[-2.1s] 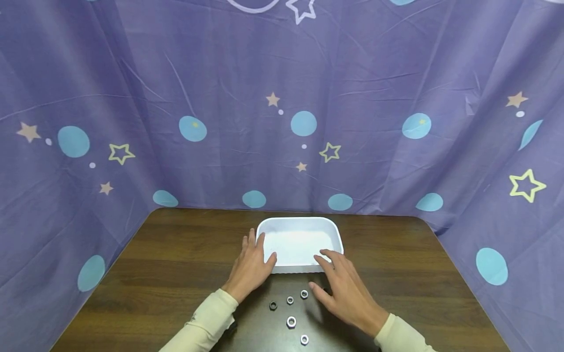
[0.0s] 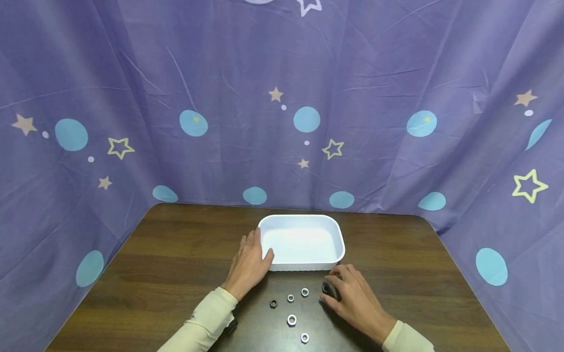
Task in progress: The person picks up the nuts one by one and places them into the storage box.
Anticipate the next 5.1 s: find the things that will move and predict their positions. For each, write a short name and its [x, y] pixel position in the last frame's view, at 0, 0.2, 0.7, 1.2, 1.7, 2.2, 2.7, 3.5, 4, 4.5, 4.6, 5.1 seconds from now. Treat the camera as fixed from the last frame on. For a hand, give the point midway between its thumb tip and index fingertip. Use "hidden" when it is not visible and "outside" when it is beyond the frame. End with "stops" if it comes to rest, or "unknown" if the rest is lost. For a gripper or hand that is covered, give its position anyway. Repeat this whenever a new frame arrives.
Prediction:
black hex nut: [326, 288] [326, 288] [326, 289] [327, 289] [326, 283] [327, 267] [321, 252] [315, 246] [313, 242] [307, 240] [307, 239] [304, 236]
right hand: [317, 288] [318, 290] [318, 290] [318, 290] [319, 285] [321, 269] [315, 255] [310, 249] [307, 245] [303, 242] [302, 241] [299, 239]

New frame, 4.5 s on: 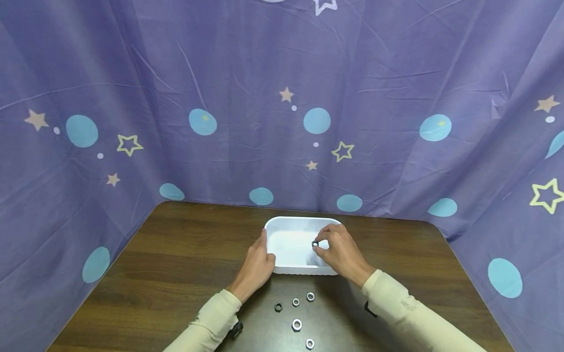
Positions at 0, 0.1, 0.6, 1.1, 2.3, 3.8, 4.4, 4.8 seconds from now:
black hex nut: [315, 243] [315, 242] [312, 240] [308, 236] [295, 235] [295, 246] stops
right hand: [310, 246] [309, 245] [306, 241] [301, 237] [288, 237] [301, 240] [309, 236] [316, 237]

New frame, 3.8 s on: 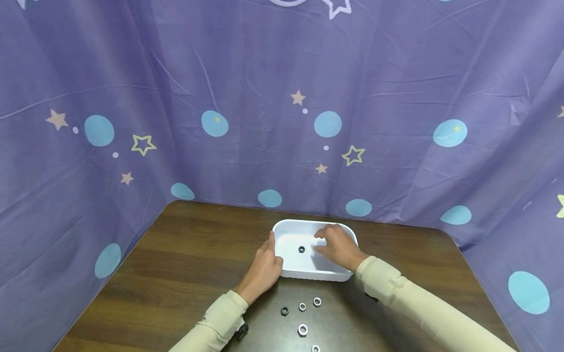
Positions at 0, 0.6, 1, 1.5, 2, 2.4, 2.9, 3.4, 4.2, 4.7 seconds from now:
right hand: [309, 243] [318, 239] [324, 241] [334, 247] [343, 251] [347, 247] [349, 248] stops

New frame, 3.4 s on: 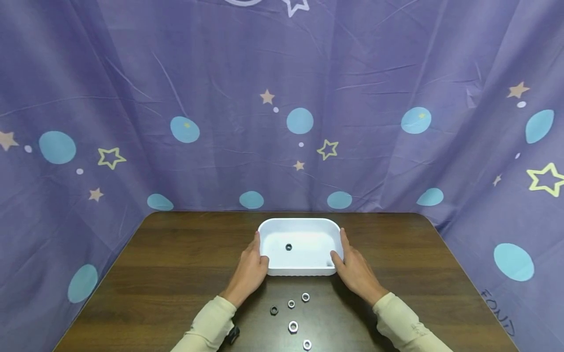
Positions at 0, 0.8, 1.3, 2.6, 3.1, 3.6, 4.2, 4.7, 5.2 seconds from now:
left hand: [253, 243] [253, 242] [250, 249] [254, 271] [261, 288] [268, 301] [271, 309] stops

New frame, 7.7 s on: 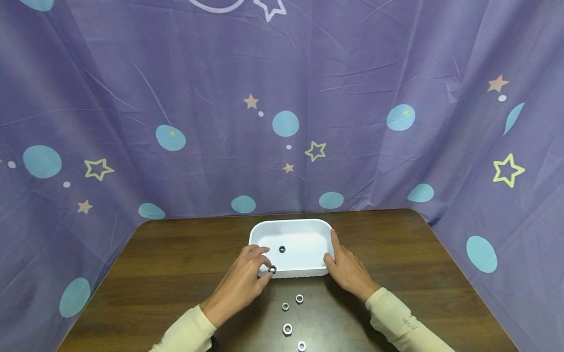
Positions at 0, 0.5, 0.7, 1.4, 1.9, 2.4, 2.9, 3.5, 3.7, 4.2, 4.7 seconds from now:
black hex nut: [272, 270] [275, 265] [276, 264] [282, 257] [286, 253] [290, 252] [295, 249] [300, 250] stops
left hand: [264, 271] [266, 267] [267, 265] [275, 257] [277, 255] [281, 251] [286, 250] [290, 252] stops

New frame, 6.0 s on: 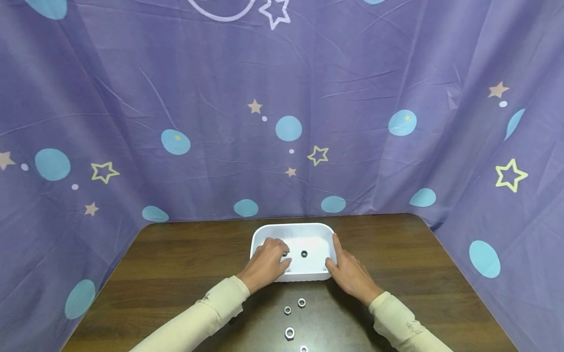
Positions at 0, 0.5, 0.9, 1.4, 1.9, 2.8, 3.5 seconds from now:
left hand: [282, 257] [273, 254] [264, 253] [257, 247] [254, 245] [246, 245] [246, 246]
right hand: [326, 246] [326, 246] [326, 246] [326, 246] [326, 246] [327, 244] [326, 258]

